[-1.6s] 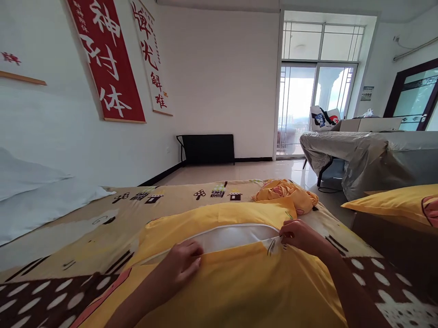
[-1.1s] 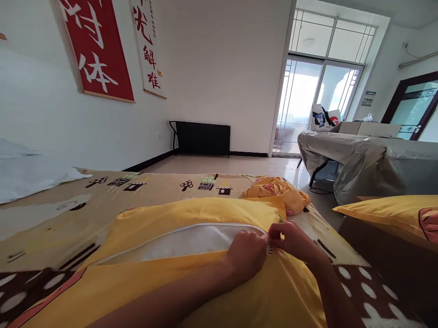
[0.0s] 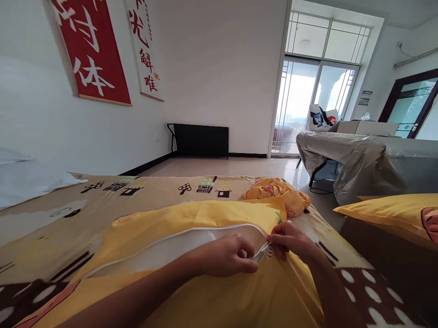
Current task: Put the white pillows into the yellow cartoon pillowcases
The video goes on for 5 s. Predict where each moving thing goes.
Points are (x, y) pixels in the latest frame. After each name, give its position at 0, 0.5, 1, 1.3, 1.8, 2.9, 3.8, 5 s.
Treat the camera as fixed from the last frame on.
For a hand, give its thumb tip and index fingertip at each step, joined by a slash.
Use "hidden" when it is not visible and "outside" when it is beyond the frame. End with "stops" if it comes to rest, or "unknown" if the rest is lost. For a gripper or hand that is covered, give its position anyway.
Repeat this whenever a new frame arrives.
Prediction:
left hand: (256, 270)/(239, 268) (213, 238)/(219, 241) (262, 229)/(265, 238) (264, 235)/(267, 238) (266, 233)/(264, 242) (262, 234)/(265, 239) (262, 234)/(261, 235) (263, 241)/(260, 240)
right hand: (267, 239)/(275, 248) (267, 229)/(272, 239) (266, 226)/(272, 236) (264, 225)/(271, 236) (264, 226)/(271, 237) (263, 226)/(270, 237) (262, 229)/(269, 239) (267, 244)/(268, 245)

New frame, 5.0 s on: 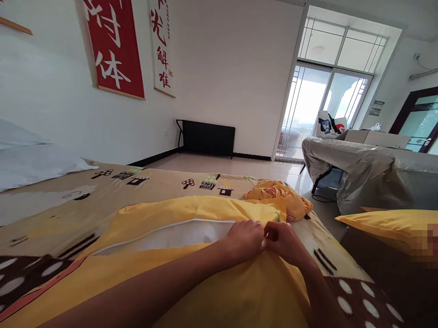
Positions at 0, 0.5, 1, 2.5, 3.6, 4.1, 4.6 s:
white pillow in yellow cartoon pillowcase: (196, 262) (196, 263) (197, 263) (183, 278) (181, 260) (186, 266) (188, 268)
left hand: (262, 240)/(259, 239) (258, 243)/(258, 243) (260, 238)/(256, 239) (198, 239)/(195, 248) (157, 276)/(149, 284) (174, 279)/(192, 286) unknown
right hand: (266, 244)/(266, 244) (268, 243)/(266, 243) (268, 243)/(270, 244) (268, 248)/(263, 249) (217, 255)/(211, 265) (226, 252)/(224, 264) (227, 255)/(224, 265)

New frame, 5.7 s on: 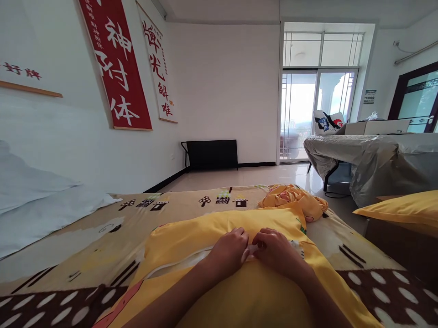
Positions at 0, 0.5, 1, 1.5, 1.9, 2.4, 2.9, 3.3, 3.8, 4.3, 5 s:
white pillow in yellow cartoon pillowcase: (236, 272) (234, 271) (234, 269) (235, 272) (233, 278) (228, 284) stops
left hand: (248, 249)/(247, 250) (247, 249)/(244, 257) (231, 244)/(227, 249) (202, 251)/(195, 254) (173, 263)/(162, 271) (160, 272)/(149, 281) (138, 285)/(131, 291) (125, 302)/(122, 298) (136, 292)/(150, 287) (150, 273)/(144, 287) (167, 278)/(162, 293)
right hand: (261, 249)/(255, 251) (258, 249)/(249, 253) (255, 243)/(251, 250) (255, 245)/(252, 251) (254, 247)/(251, 253) (251, 249)/(251, 258) (250, 251)/(251, 260) (251, 253)/(252, 262) (264, 246)/(263, 251) (280, 244)/(284, 248) (267, 242)/(279, 253)

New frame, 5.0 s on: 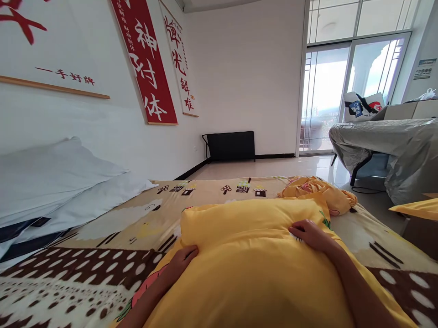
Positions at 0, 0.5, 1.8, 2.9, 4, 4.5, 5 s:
white pillow in yellow cartoon pillowcase: (253, 263) (239, 253) (257, 251) (261, 251) (256, 239) stops
left hand: (200, 249)/(196, 260) (182, 191)/(170, 201) (258, 201)/(255, 200) (215, 214)/(215, 213) (204, 208)/(203, 210) (196, 206)/(198, 206) (195, 206)/(194, 207)
right hand: (289, 228)/(301, 239) (309, 193)/(320, 207) (261, 202)/(261, 202) (313, 215)/(312, 216) (323, 208)/(326, 211) (325, 204)/(328, 205) (335, 208)/(335, 207)

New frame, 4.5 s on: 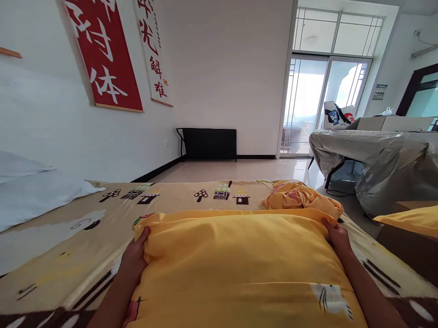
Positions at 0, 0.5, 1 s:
left hand: (151, 228)/(156, 227) (150, 230)/(149, 230) (235, 262)/(244, 234)
right hand: (321, 220)/(322, 219) (331, 225)/(332, 224) (273, 250)/(266, 223)

